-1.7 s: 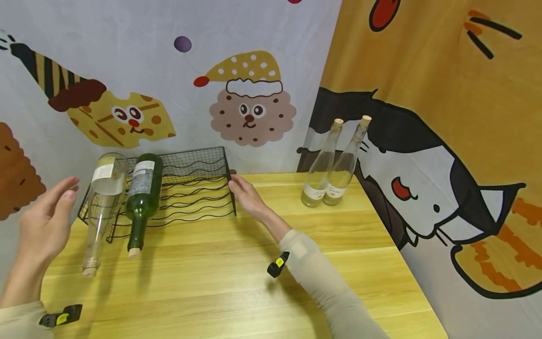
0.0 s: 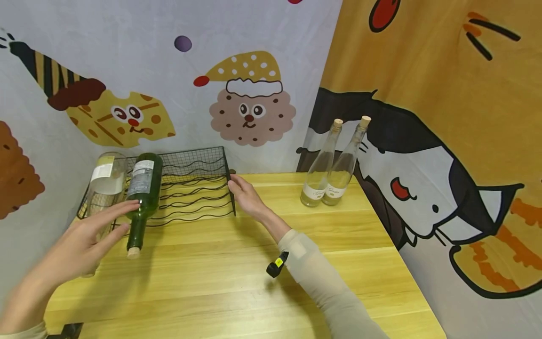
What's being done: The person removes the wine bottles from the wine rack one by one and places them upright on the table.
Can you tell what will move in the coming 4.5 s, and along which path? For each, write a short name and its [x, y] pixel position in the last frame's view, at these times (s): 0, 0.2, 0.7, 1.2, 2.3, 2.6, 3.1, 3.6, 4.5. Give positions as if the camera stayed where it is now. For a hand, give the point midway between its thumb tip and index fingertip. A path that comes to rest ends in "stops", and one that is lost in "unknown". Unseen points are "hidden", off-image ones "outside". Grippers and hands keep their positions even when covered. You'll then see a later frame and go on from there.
green wine bottle: [143, 193] [143, 193] [143, 193] [143, 193] [144, 192] [143, 192] [144, 191] [142, 185] [139, 180]
left hand: [135, 216] [135, 220] [133, 233] [136, 237] [143, 238] [144, 239] [147, 228] [135, 221] [128, 192]

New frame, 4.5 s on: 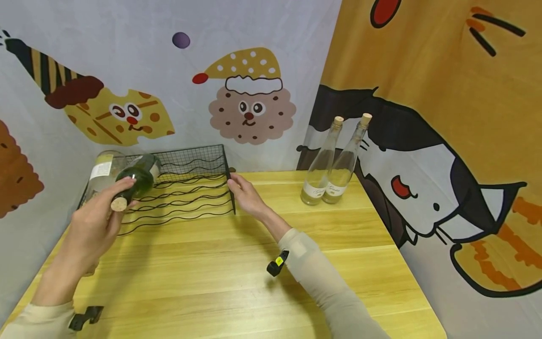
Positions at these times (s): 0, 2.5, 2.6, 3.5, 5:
green wine bottle: [138, 179] hidden hidden [183, 232] [197, 244]

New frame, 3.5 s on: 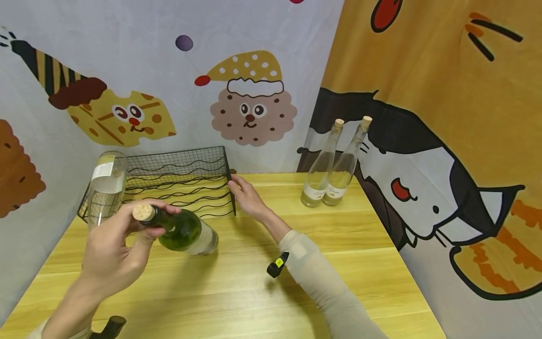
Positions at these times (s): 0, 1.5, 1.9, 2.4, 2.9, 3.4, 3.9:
green wine bottle: [185, 232] [198, 245] [199, 243] [201, 239] stops
left hand: [165, 216] [192, 220] [196, 215] [199, 209] [199, 206] [168, 189] [93, 170]

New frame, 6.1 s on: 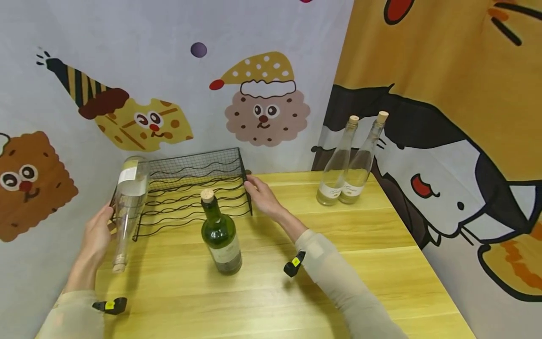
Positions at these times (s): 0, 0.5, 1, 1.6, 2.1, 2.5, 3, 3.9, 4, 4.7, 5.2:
green wine bottle: [220, 238] [220, 238] [220, 238] [220, 238] [220, 238] [220, 238] [220, 237] [220, 237] [220, 237] [227, 236] [237, 234]
right hand: [247, 178] [248, 176] [252, 168] [244, 173] [224, 189] [211, 204] [204, 207] [204, 208] [204, 209] [211, 206] [222, 203]

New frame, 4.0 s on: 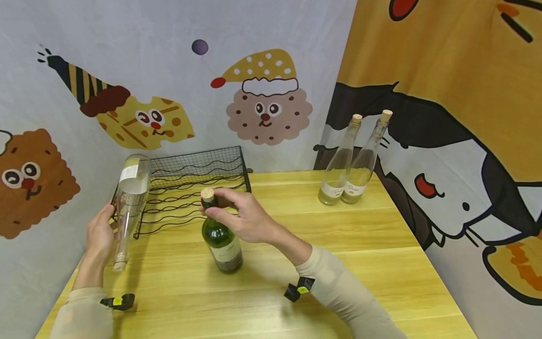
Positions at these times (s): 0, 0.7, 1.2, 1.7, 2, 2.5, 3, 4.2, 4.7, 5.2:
green wine bottle: [221, 236] [228, 235] [238, 234] [251, 224] [259, 217] [271, 206] [284, 193] [308, 173] [312, 169] [313, 168]
right hand: [205, 208] [211, 205] [223, 202] [240, 190] [250, 183] [266, 170] [284, 156] [315, 134] [319, 130] [320, 130]

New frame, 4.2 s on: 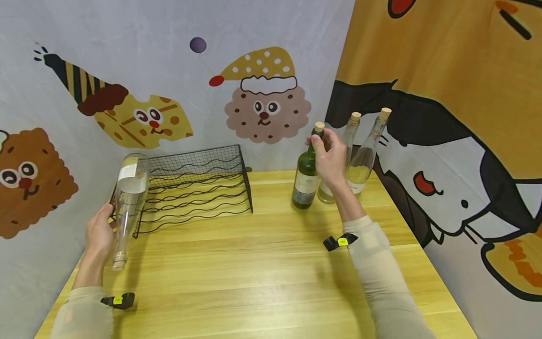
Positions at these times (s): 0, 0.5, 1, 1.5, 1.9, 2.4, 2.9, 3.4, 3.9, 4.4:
right hand: [314, 132] [318, 129] [318, 128] [320, 129] [319, 128] [320, 128] [320, 127] [324, 126] [328, 125] [309, 131]

